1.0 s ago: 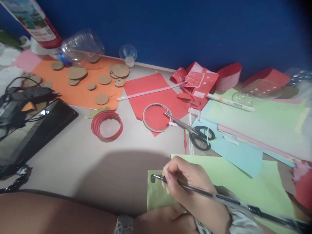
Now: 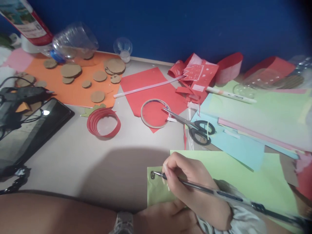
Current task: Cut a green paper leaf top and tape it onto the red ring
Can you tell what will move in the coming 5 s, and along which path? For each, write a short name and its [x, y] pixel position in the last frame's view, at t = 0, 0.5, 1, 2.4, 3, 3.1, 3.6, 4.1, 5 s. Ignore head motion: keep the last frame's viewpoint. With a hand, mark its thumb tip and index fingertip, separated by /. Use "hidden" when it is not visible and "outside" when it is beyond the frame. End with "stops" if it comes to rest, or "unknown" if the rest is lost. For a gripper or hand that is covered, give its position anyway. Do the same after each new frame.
black ballpoint pen: [229, 197] [232, 200] [231, 197] [229, 186] [248, 193] [250, 199] [241, 190] [253, 190] [248, 190]
light green paper sheet with a notched corner: [224, 172] [224, 172] [224, 172] [224, 172] [228, 165] [225, 163] [224, 166] stops
left hand: outside outside outside outside/[209, 232] [199, 227]/[211, 226] [199, 227]/[210, 223] [199, 226]/[207, 223] [196, 229]/[206, 224] [198, 230]/[204, 223]
right hand: [166, 169]/[171, 179] [166, 171]/[174, 180] [164, 172]/[170, 180] [164, 164]/[175, 175] [166, 169]/[172, 168] [170, 171]/[175, 171] [164, 168]/[175, 171] [171, 161]/[183, 174] [169, 163]/[181, 173]

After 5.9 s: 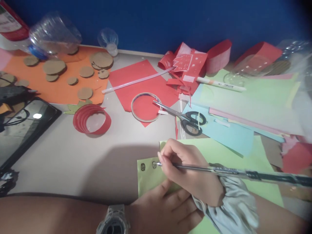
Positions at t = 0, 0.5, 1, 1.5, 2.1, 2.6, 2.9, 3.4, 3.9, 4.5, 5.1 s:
black ballpoint pen: [232, 173] [231, 176] [232, 176] [232, 175] [229, 176] [229, 174] [231, 175] [237, 182] [232, 178] [231, 173] [232, 174]

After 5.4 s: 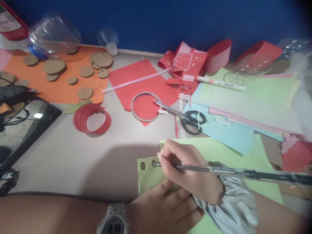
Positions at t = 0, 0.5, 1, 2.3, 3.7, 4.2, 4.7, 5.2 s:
left hand: [189, 219]/[199, 209] [189, 220]/[199, 209] [188, 222]/[199, 209] [185, 233]/[201, 209] [189, 221]/[201, 210] [190, 223]/[201, 211] [187, 225]/[200, 210] [187, 223]/[200, 209]

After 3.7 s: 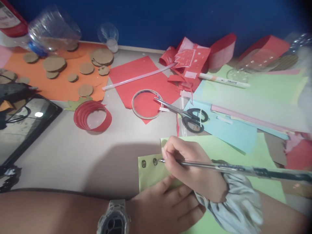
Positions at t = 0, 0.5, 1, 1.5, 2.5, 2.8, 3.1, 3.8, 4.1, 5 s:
left hand: [190, 218]/[201, 208] [191, 220]/[202, 209] [187, 223]/[201, 207] [188, 220]/[201, 207] outside/[203, 207] outside/[202, 207] outside/[203, 207] outside/[203, 206] outside/[203, 205] outside/[203, 206]

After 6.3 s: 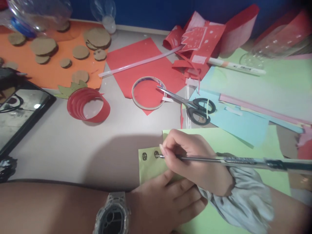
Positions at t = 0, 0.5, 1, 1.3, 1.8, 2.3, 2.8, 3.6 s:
black ballpoint pen: [234, 161] [245, 162] [249, 165] [249, 162] [252, 161] [251, 165] [250, 166] [247, 163]
left hand: [186, 231]/[205, 197] [191, 210]/[204, 199] [190, 210]/[203, 198] [190, 212]/[203, 199] [189, 212]/[203, 199] [184, 214]/[204, 198] [185, 218]/[204, 198] [184, 233]/[204, 200]

